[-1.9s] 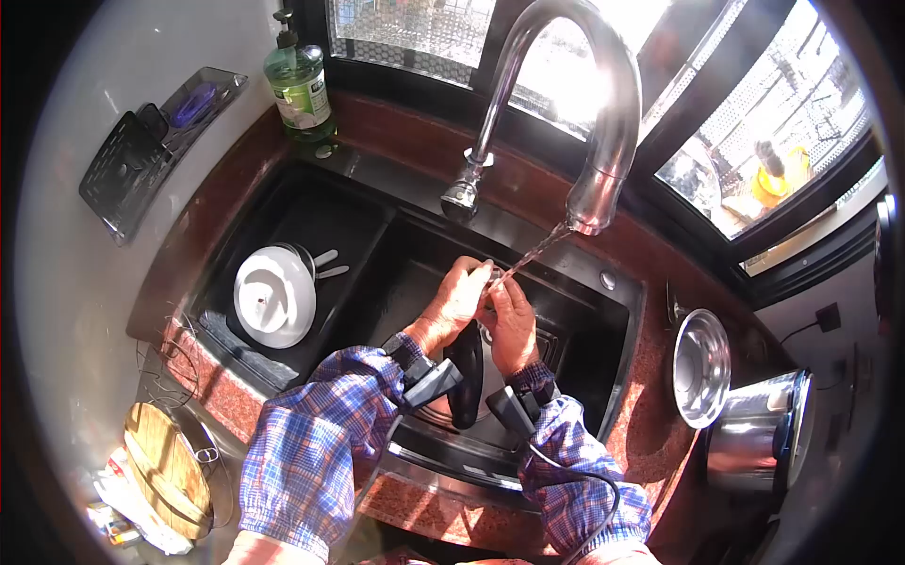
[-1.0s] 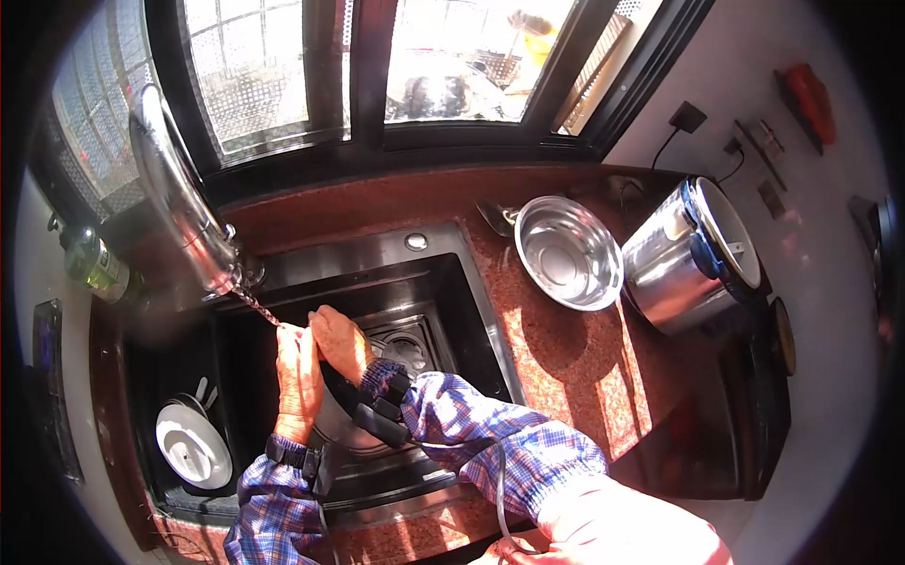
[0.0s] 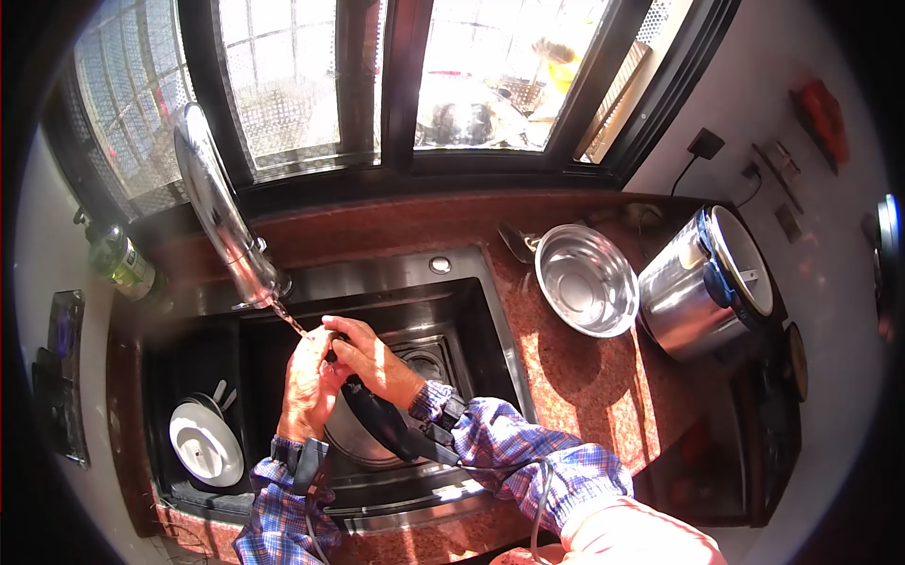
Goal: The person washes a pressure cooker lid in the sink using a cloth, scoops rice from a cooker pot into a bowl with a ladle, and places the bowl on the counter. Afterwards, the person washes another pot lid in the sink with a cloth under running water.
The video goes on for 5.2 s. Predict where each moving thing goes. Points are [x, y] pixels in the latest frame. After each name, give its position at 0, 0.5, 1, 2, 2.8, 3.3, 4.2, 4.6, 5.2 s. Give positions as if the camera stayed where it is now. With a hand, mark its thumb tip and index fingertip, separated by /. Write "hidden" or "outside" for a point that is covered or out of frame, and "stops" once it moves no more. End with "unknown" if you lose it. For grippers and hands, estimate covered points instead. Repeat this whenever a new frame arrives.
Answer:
steel pressure cooker lid with dark handle: [375, 417] [375, 417] [375, 417] [375, 417] [366, 412] [367, 409] [344, 405] [343, 411] [350, 413]
small black pressure valve: [332, 347] [336, 355] [345, 342] [450, 218] stops
grey-white dishcloth: hidden hidden hidden [395, 387] [399, 354] [395, 391] [352, 370] [358, 378] [367, 387]
left hand: [318, 330]/[330, 326] [326, 335]/[320, 323] [324, 332]/[337, 334] [333, 396]/[336, 393] [381, 394]/[365, 416] [375, 390]/[367, 401] [364, 401]/[346, 388] [358, 406]/[344, 392] [344, 424]/[302, 385]
right hand: [335, 348]/[327, 320] [337, 360]/[339, 353] [341, 351]/[342, 337] [445, 228]/[452, 209] [407, 343]/[409, 326] [407, 405]/[399, 398] [364, 366]/[356, 353] [379, 345]/[370, 331] [378, 394]/[370, 384]

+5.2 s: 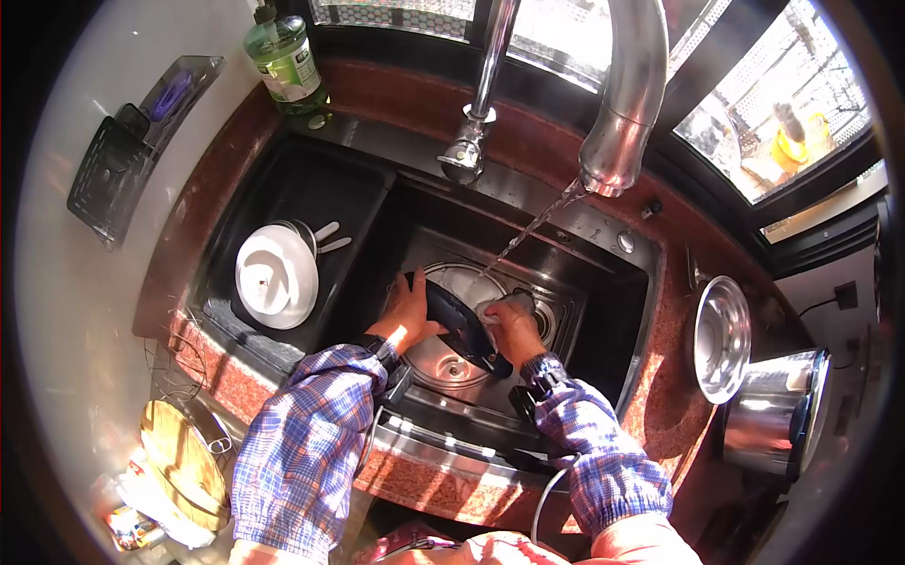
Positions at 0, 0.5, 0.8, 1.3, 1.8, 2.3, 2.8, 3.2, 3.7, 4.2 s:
grey-white dishcloth: [492, 312] [497, 315] [442, 260] [443, 266] [452, 265] [465, 258] [480, 255] [469, 259] [448, 266] [473, 271]
right hand: [491, 323]/[489, 309] [507, 332]/[494, 316] [437, 281]/[425, 268] [440, 281]/[433, 270] [458, 266]/[454, 253] [472, 260]/[464, 253] [484, 264]/[479, 261] [474, 269]/[471, 257] [450, 263]/[446, 253] [456, 295]/[447, 287]

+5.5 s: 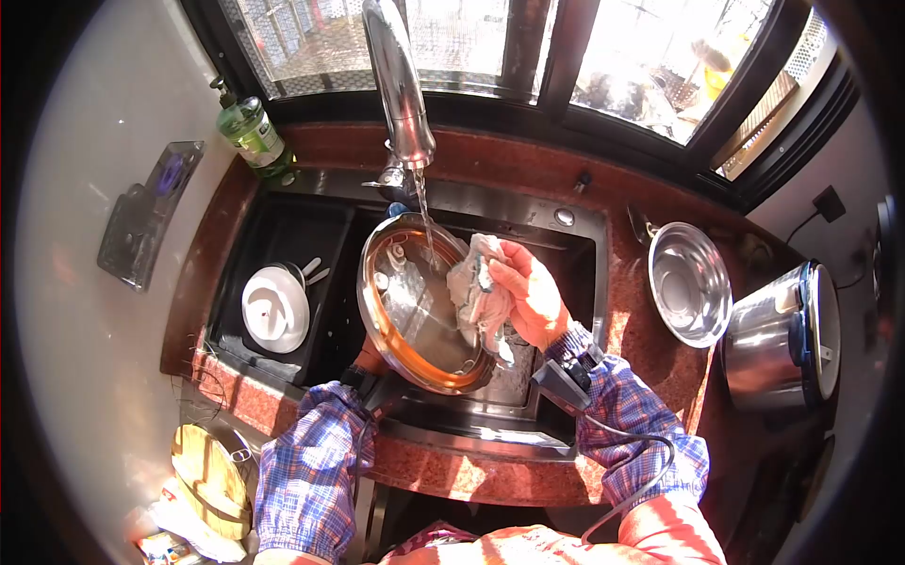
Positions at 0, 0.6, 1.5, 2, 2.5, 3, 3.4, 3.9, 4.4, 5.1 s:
steel pressure cooker lid with dark handle: [424, 304] [404, 316] [405, 313] [403, 308] [389, 309] [392, 318] [399, 308] [388, 311] [387, 304] [426, 305]
grey-white dishcloth: [479, 294] [443, 313] [391, 307] [369, 299] [351, 277] [391, 294] [398, 287] [419, 325] [495, 300] [495, 300]
left hand: [394, 297]/[400, 291] [369, 333]/[377, 326] [360, 334]/[371, 327] [358, 331]/[369, 325] [360, 326]/[372, 320] [369, 320]/[380, 315] [371, 317]/[382, 312] [359, 307]/[369, 302] [363, 311]/[374, 306] [386, 325]/[390, 320]
right hand: [495, 264]/[486, 244] [444, 303]/[424, 291] [392, 276]/[371, 262] [358, 293]/[347, 281] [337, 310]/[330, 289] [382, 268]/[364, 249] [399, 292]/[380, 264] [423, 369]/[414, 369] [466, 302]/[448, 304] [494, 330]/[493, 305]

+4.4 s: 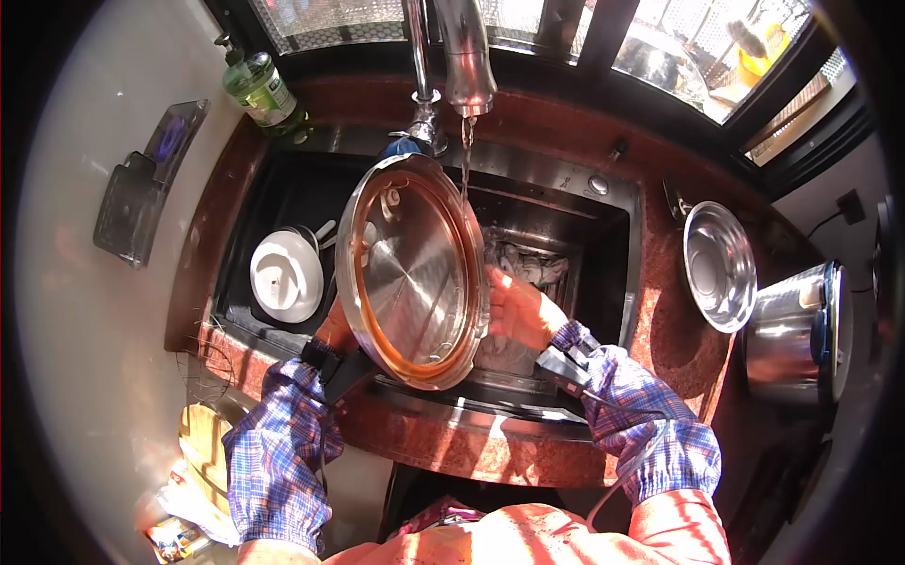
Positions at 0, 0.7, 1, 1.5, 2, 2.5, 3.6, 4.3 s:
steel pressure cooker lid with dark handle: [413, 271] [466, 273] [459, 291] [446, 277] [434, 289] stops
round white plastic lid: [287, 275] [287, 275] [287, 275] [278, 275] [283, 291] [251, 294] [266, 288] [280, 277]
small steel bowl: hidden hidden [277, 245] [277, 245] [277, 245] [274, 260] [276, 249] [386, 281]
left hand: [385, 278]/[397, 273] [409, 293]/[412, 288] [390, 296]/[376, 285] [314, 281]/[317, 244] [287, 291]/[295, 266] [242, 306]/[244, 268] [273, 307]/[278, 264] [309, 270]/[309, 261]
right hand: [498, 271]/[477, 271] [527, 302]/[525, 275] [520, 311]/[516, 287] [492, 298]/[497, 279] [509, 289]/[527, 263] [292, 257]/[298, 259] [291, 234]/[288, 247] [449, 285]/[445, 291]

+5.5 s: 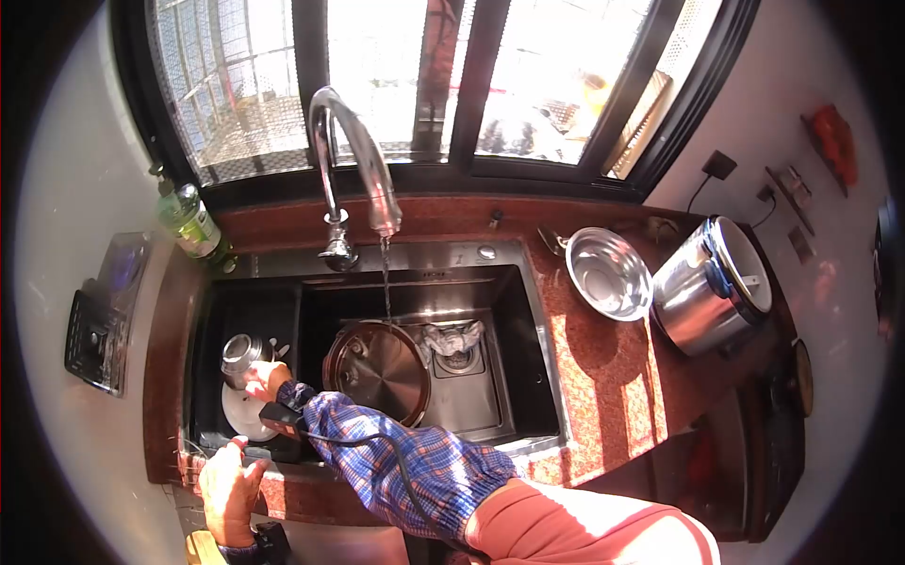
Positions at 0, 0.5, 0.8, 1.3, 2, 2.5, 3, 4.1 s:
black-framed sliding window pane: [554, 78] [554, 78] [539, 87] [510, 41] [427, 35] [361, 94] stops
left hand: [263, 469]/[239, 443] [350, 465]/[334, 434] [450, 487]/[427, 461] [461, 474]/[430, 457] [470, 470]/[435, 457] unknown
right hand: [247, 383]/[248, 374] [458, 348]/[441, 352] [605, 179]/[602, 174] [575, 159]/[600, 148] [542, 164]/[559, 145] unknown

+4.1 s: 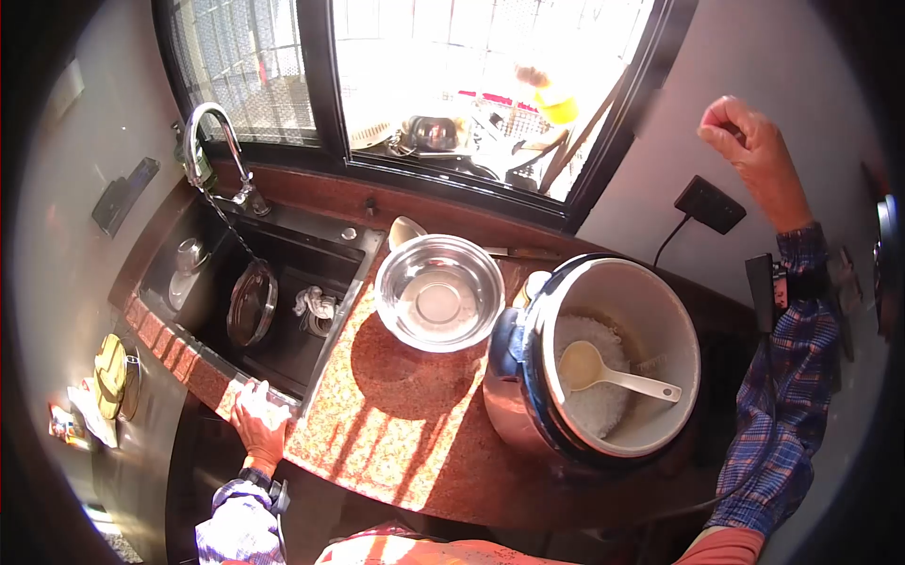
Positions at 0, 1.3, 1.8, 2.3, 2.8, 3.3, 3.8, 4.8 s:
left hand: [284, 416]/[261, 387] [387, 160]/[391, 155] [408, 160]/[404, 157] [413, 144]/[408, 144] [411, 144]/[409, 146] [421, 153]/[430, 141] [399, 163]/[394, 153] [197, 270]/[193, 236]
right hand: [705, 132]/[712, 135] [460, 168]/[457, 168] [453, 173]/[453, 174] [453, 175]/[453, 176] [454, 175]/[454, 175] [456, 171]/[453, 171] [465, 173]/[460, 175] [357, 159]/[355, 147]

